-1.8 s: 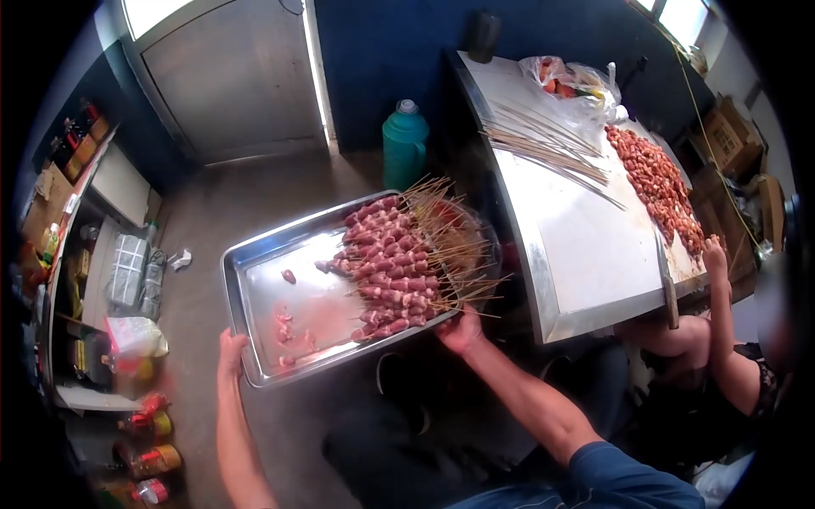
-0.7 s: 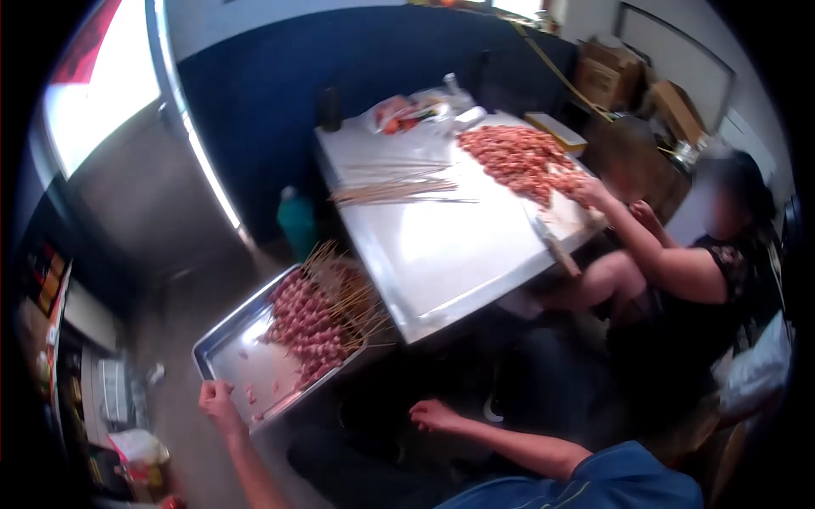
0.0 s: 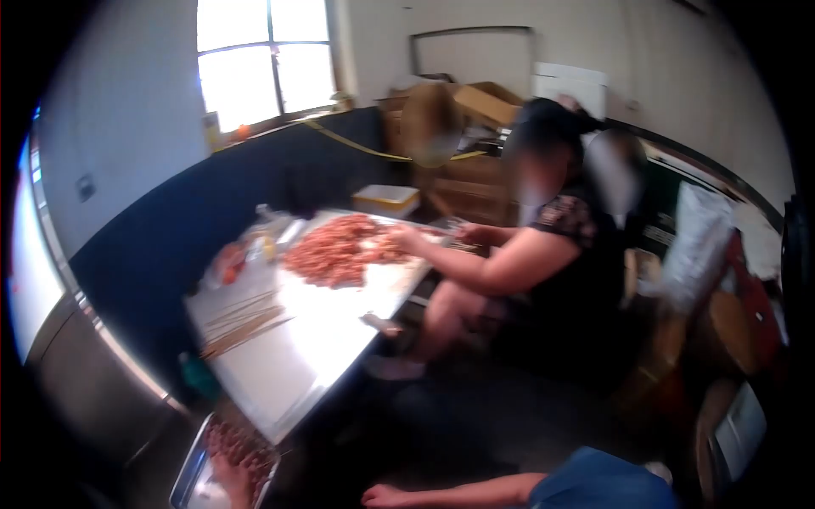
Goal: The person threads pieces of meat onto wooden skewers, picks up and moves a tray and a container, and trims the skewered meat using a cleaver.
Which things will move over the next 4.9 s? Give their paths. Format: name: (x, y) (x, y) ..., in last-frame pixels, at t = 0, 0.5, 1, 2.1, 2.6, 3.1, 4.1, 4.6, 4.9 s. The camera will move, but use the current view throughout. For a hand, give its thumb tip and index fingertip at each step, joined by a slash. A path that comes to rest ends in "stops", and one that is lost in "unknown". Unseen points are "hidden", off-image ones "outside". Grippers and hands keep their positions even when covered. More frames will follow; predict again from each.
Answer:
left hand: (247, 454)/(224, 435) (246, 455)/(227, 433) (242, 460)/(234, 455) (242, 459)/(234, 450) (243, 446)/(237, 439) (244, 443)/(240, 434) (208, 479)/(208, 474) (259, 414)/(263, 411) (274, 415)/(280, 412)
right hand: (365, 504)/(362, 507) (375, 507)/outside (368, 507)/(365, 507) (380, 447)/(370, 443) (393, 400)/(383, 386) (364, 407)/(355, 396) (487, 480)/(485, 481) outside (565, 466)/(559, 467)

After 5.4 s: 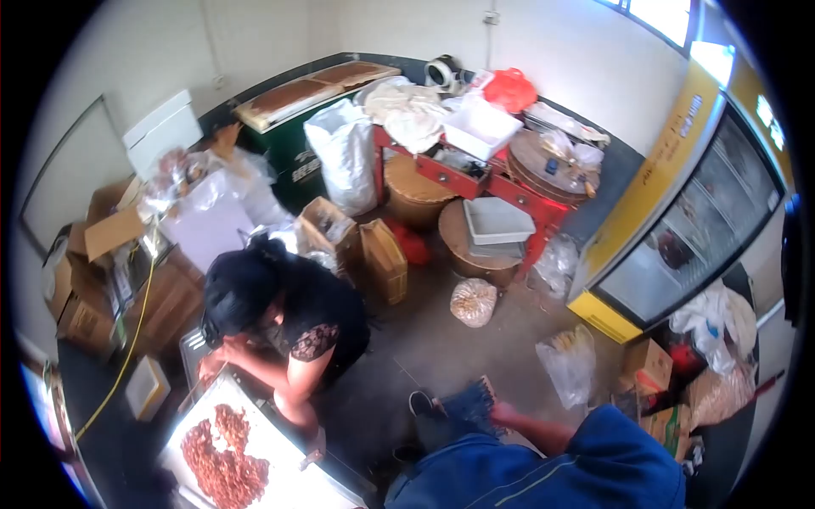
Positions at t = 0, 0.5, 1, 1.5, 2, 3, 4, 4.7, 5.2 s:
white plastic tub: (481, 127) (481, 127) (481, 127) (481, 127) (481, 127) (483, 127) (486, 137) (480, 153) (460, 180)
cleaver with wooden handle: hidden (584, 182) (584, 182) (584, 182) (584, 182) (583, 178) (595, 177) (605, 165) (519, 161)
left hand: (361, 507)/(365, 506) (364, 464)/(361, 461) (378, 352)/(376, 350) (396, 298)/(396, 298) (437, 236)/(437, 236) (472, 141)/(472, 147) (475, 153)/(459, 157) (464, 178)/(458, 179) (461, 228)/(450, 225)
right hand: (486, 418)/(488, 421) (496, 411)/(494, 416) (501, 363)/(498, 368) (498, 365)/(496, 373) (533, 321)/(531, 325) (588, 198)/(595, 197) (597, 194)/(599, 195) (599, 194)/(602, 194) (543, 189)/(542, 186)

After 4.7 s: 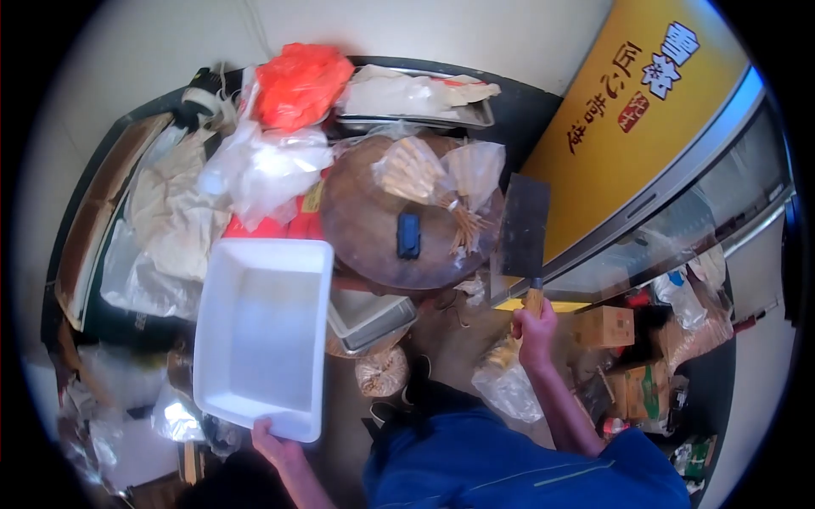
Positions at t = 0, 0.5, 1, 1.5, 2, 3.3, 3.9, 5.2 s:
white plastic tub: (264, 336) (264, 436) outside outside outside outside outside outside
cleaver with wooden handle: (526, 235) (337, 309) (350, 389) (353, 422) (326, 438) hidden outside outside
left hand: (266, 421)/(261, 405) (309, 498)/(296, 490) outside outside outside outside outside outside
right hand: (518, 311)/(523, 305) (400, 357)/(396, 346) (401, 392)/(394, 385) (379, 421)/(378, 418) (342, 436)/(341, 435) outside/(336, 504) outside outside

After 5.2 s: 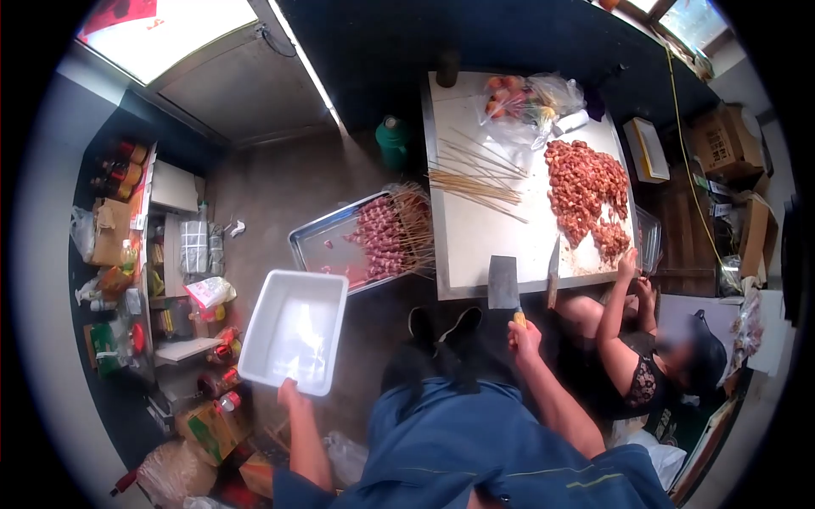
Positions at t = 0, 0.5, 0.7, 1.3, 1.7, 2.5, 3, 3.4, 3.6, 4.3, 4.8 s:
white plastic tub: (294, 331) (307, 349) (318, 333) (349, 279) (337, 273) (334, 276) (359, 228) (420, 178) (440, 164) (464, 163) (464, 163)
cleaver with wooden handle: (504, 285) (509, 270) (508, 269) (501, 261) (497, 226) (495, 152) (494, 130) (511, 145) (529, 163) (518, 255) (515, 253)
bunch of bare wooden skewers: (476, 182) (476, 182) (476, 182) (476, 182) (476, 182) (470, 124) (462, 104) (467, 93) (467, 93) (467, 93) hidden
left hand: (293, 379)/(290, 373) (309, 406)/(302, 398) (316, 396)/(308, 386) (327, 346)/(321, 335) (319, 336)/(317, 328) (317, 334)/(315, 330) (324, 286)/(324, 275) (372, 213)/(377, 205) (391, 189)/(395, 183) (408, 173)/(404, 174) (394, 304)/(393, 304)
right hand: (510, 323)/(514, 325) (514, 305)/(515, 303) (516, 306)/(517, 304) (512, 299)/(517, 299) (512, 260)/(521, 265) (506, 169)/(509, 180) (508, 143)/(512, 149) (529, 165)/(532, 176) (544, 194)/(545, 205) (521, 296)/(526, 298) (520, 296)/(527, 290)

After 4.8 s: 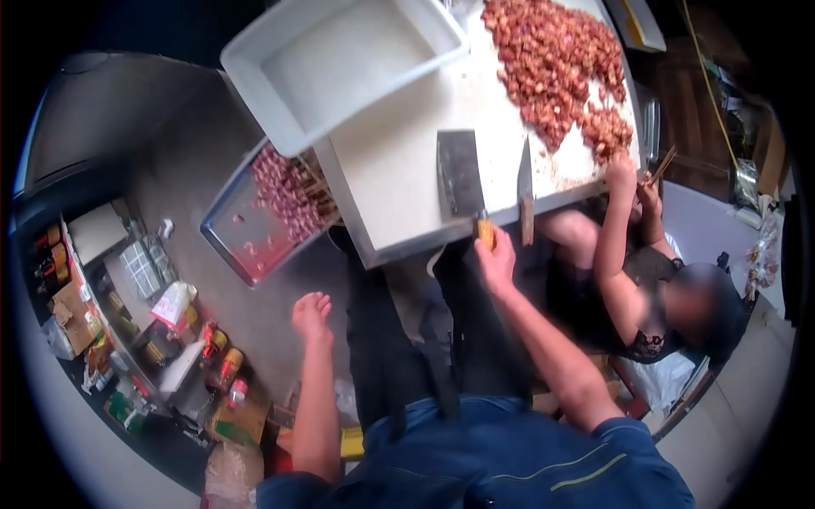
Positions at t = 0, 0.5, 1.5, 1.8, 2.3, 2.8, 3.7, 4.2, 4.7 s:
left hand: (313, 292)/(313, 291) (340, 275)/(336, 270) (313, 230)/(307, 225) (299, 240)/(292, 236) (313, 262)/(310, 258) (344, 227)/(350, 220) (321, 202)/(337, 201) (330, 204)/(339, 203) (328, 204)/(345, 197)
right hand: (480, 240)/(490, 227) (500, 310)/(501, 307) (455, 290)/(454, 291) (451, 271)/(451, 271) (468, 278)/(467, 276) (489, 277)/(488, 274) (540, 229)/(539, 226) (524, 238)/(523, 236) (491, 261)/(490, 260)

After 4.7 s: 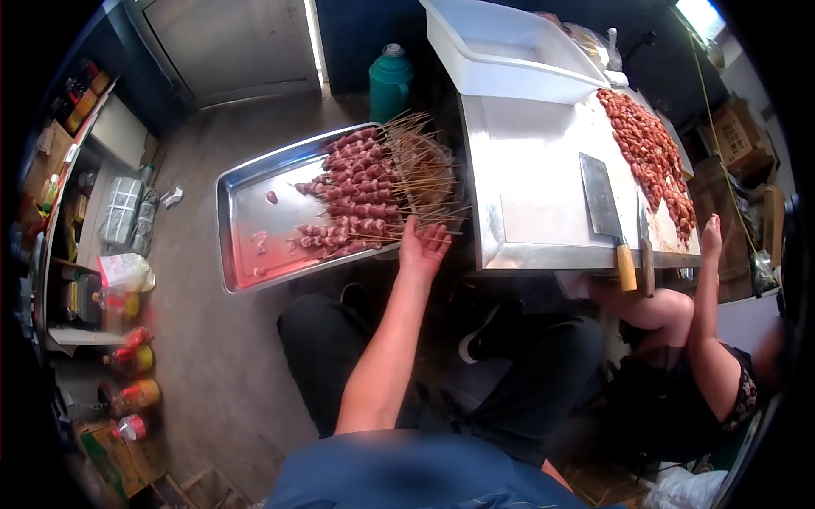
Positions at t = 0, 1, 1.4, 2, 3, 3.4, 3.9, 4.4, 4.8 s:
bunch of meat skewers: (344, 237) (341, 237) (349, 250) (358, 247) (358, 246) (354, 243) stops
left hand: (410, 217)/(428, 225) (390, 238)/(395, 245) (420, 273)/(425, 281) (399, 278)/(405, 275) (395, 241)/(405, 239) (391, 245)/(399, 243) (395, 245)/(403, 244) (397, 244)/(404, 241) (393, 243)/(398, 243)
right hand: (561, 371)/(558, 371) (587, 344)/(587, 339) (438, 288)/(440, 278) (413, 270)/(416, 275) (426, 227)/(420, 208) (420, 253)/(417, 248) (428, 237)/(430, 225) (423, 257)/(420, 251) (385, 213)/(385, 196)

